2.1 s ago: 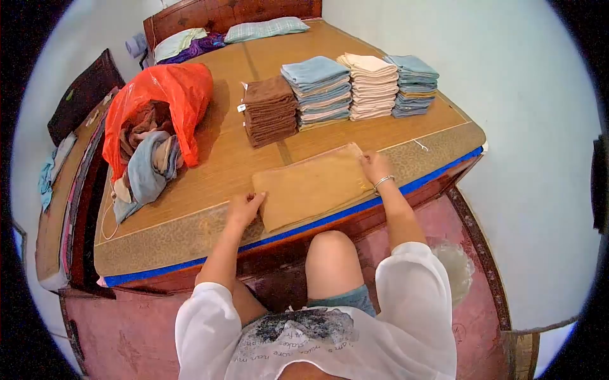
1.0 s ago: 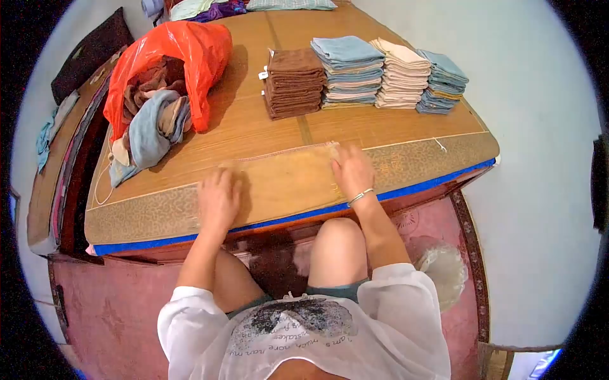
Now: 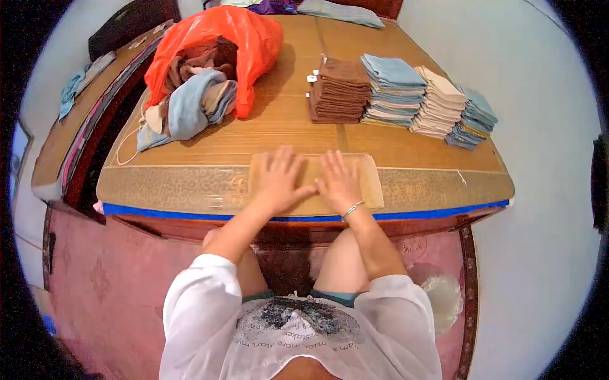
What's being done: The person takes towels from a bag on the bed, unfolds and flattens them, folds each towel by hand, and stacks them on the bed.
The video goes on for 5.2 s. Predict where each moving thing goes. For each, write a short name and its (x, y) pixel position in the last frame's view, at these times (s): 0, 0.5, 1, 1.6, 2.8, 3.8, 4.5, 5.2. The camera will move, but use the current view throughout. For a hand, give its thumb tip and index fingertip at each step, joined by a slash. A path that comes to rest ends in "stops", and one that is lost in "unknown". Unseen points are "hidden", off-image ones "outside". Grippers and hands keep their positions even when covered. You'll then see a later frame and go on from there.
mustard yellow towel: (312, 182) (307, 186) (311, 185) (311, 185) (315, 184) (312, 183) (312, 183) (287, 172)
left hand: (309, 188)/(296, 155) (286, 183)/(269, 154) (317, 204)/(309, 170) (302, 199)/(290, 163) (292, 181)/(281, 151) (319, 199)/(311, 168) (325, 195)/(315, 170) (283, 167)/(282, 150)
right hand: (319, 182)/(326, 157) (337, 182)/(348, 158) (309, 206)/(313, 178) (326, 196)/(336, 170) unknown

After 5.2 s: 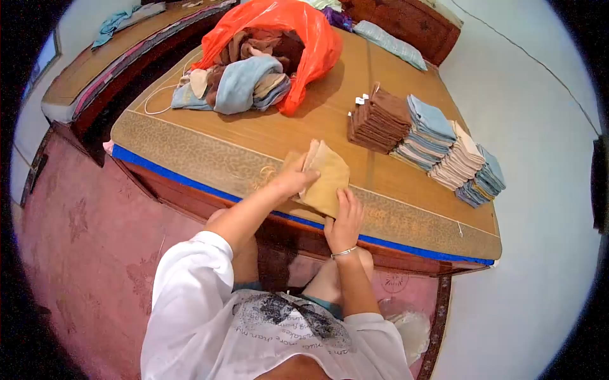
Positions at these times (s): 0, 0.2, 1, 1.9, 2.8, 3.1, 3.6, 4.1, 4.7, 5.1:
mustard yellow towel: (322, 179) (315, 185) (313, 186) (316, 188) (314, 191) (313, 194) (305, 191) (348, 205) (504, 116) (467, 140)
left hand: (320, 174)/(322, 157) (300, 176)/(298, 155) (292, 184)/(290, 158) (320, 193)/(321, 167) (299, 185)/(287, 161) (289, 178)/(283, 159) (282, 174)/(273, 157) (283, 177)/(276, 161) (289, 193)/(288, 177) (294, 193)/(296, 184)
right hand: (332, 215)/(341, 190) (330, 217)/(337, 192) (333, 217)/(334, 192) (312, 194)/(327, 169) (321, 215)/(337, 202) (346, 207)/(335, 199) (318, 209)/(312, 202) (360, 208)/(358, 203) (505, 123)/(504, 118) (472, 151)/(472, 153)

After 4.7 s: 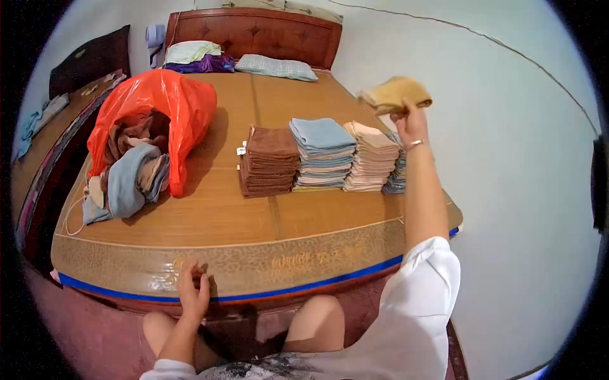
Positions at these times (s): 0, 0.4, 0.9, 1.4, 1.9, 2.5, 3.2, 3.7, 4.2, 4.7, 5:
mustard yellow towel: (396, 95) (372, 135) stops
brown towel: hidden hidden hidden hidden hidden (153, 173) (185, 236) (180, 239) (299, 207) (314, 220) (314, 217)
light blue towel: (126, 181) (126, 181) (126, 181) (126, 181) (131, 178) (182, 208) (190, 249) stops
left hand: (203, 277)/(196, 263) (208, 275)/(205, 266) (211, 276)/(208, 271) (182, 258)/(180, 255) (122, 182)/(116, 181) (202, 239)/(204, 223) unknown
right hand: (401, 101)/(398, 95) (382, 142)/(383, 144) (367, 161)/(380, 158) (255, 249)/(262, 228) (257, 246)/(263, 228) (259, 247)/(264, 228) (279, 227)/(279, 222) (241, 234)/(244, 224) (369, 195)/(369, 185) (306, 254)/(306, 245) (306, 256)/(306, 247)

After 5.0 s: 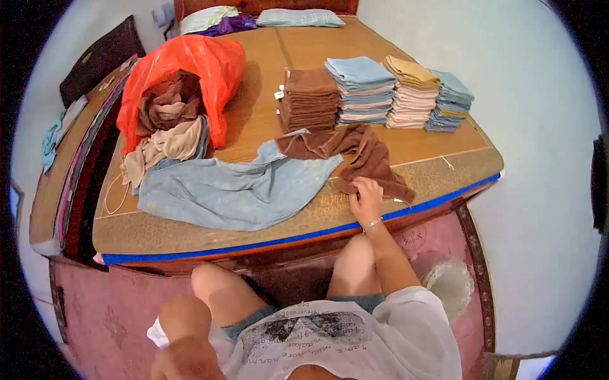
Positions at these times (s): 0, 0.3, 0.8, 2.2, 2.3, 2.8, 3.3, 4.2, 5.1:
brown towel: (360, 152) (356, 150) (358, 149) (384, 283) (385, 265) (311, 140) (320, 201) (322, 212) (315, 225)
light blue towel: (238, 192) (224, 191) (182, 183) (186, 200) (186, 200) (186, 200) (186, 200) (160, 185) (163, 186)
stack of brown towels: (309, 99) (309, 99) (309, 99) (309, 99) (309, 99) (309, 99) (309, 99) (309, 99) (339, 92)
stack of blue and cream towels: (362, 90) (362, 90) (362, 90) (362, 90) (362, 90) (362, 90) (362, 90) (362, 90) (395, 85)
stack of cream towels: (411, 102) (411, 102) (411, 102) (411, 102) (411, 102) (411, 102) (411, 102) (411, 102) (434, 100)
stack of blue and yellow towels: (450, 102) (450, 102) (450, 102) (450, 102) (450, 102) (450, 102) (450, 102) (450, 102) (463, 103)
left hand: outside (272, 218)/(263, 188) (181, 201)/(169, 197) (284, 309)/(292, 294) (257, 304)/(256, 290) (148, 166)/(138, 168) (226, 248)/(219, 239) (191, 180)/(183, 168) (334, 116)/(317, 94)
right hand: (354, 194)/(353, 184) (353, 195)/(353, 184) (356, 194)/(356, 183) (519, 301)/(500, 285) (536, 264)/(516, 250) (473, 106)/(470, 97) (425, 213)/(418, 207) (379, 177)/(382, 159) (404, 125)/(422, 104)

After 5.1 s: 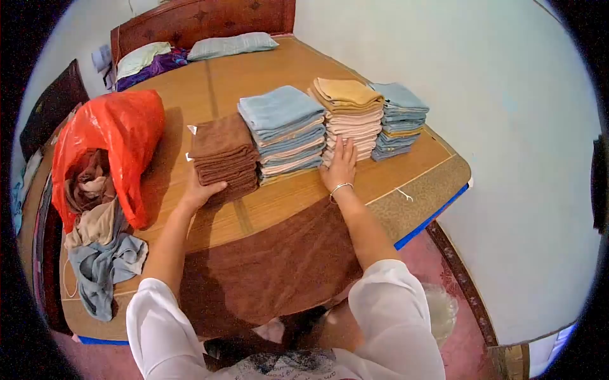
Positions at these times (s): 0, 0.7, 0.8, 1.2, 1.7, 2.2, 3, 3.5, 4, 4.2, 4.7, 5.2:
brown towel: (266, 271) (266, 271) (266, 271) (266, 271) (266, 271) (249, 276) (236, 246) (236, 241) (241, 243) (241, 239) (237, 235) (241, 231)
stack of brown towels: (224, 157) (234, 153) (234, 153) (237, 151) (247, 144) (249, 142) (284, 130) stops
stack of blue and cream towels: (285, 133) (291, 132) (290, 132) (293, 128) (301, 124) (336, 113) stops
stack of cream towels: (352, 131) (353, 132) (354, 131) (359, 126) (365, 125) (382, 119) stops
stack of blue and yellow towels: (400, 120) (401, 122) (402, 122) (406, 118) (414, 115) (421, 115) stops
left hand: (224, 185)/(208, 158) (235, 176)/(223, 158) (235, 176)/(223, 158) (238, 175)/(229, 155) (245, 166)/(235, 148) (248, 165)/(238, 143) (175, 262)/(166, 250) (152, 264)/(147, 259) (161, 264)/(148, 244) (158, 248)/(146, 230) (143, 247)/(134, 236) (171, 292)/(157, 271)
right hand: (321, 167)/(341, 136) (333, 161)/(346, 134) (334, 160)/(346, 133) (337, 158)/(347, 132) (331, 164)/(345, 139) (231, 258)/(231, 233) (258, 244)/(259, 222) (247, 255)/(255, 245) (247, 225)/(256, 204) (246, 218)/(255, 196) (263, 209)/(273, 188) (233, 275)/(233, 250)

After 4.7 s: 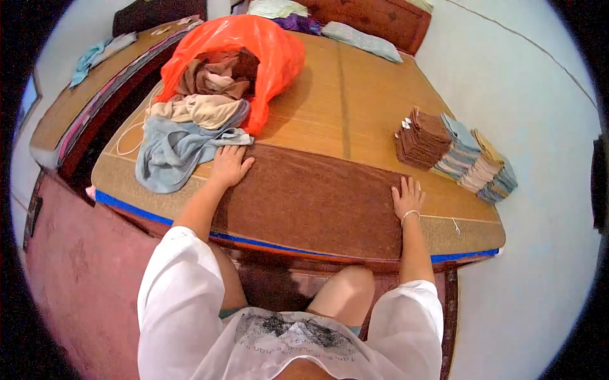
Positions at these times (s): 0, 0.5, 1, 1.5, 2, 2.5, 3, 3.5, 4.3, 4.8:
brown towel: (312, 204) (319, 203) (318, 202) (314, 208) (317, 207) (320, 205) stops
left hand: (252, 160)/(244, 144) (270, 220)/(268, 190) (278, 206)/(268, 177) (261, 163)/(249, 144) (304, 221)/(303, 193) (238, 232)/(234, 207) (234, 245)/(240, 238) (230, 242)/(233, 237) (228, 241)/(232, 236) (222, 245)/(225, 240)
right hand: (392, 189)/(404, 177) (350, 231)/(359, 209) (383, 203)/(393, 190) (385, 185)/(397, 173) (326, 237)/(335, 211) (421, 251)/(433, 238) (422, 265)/(425, 254) (423, 261)/(429, 252) (425, 259)/(427, 252) (435, 264)/(435, 259)

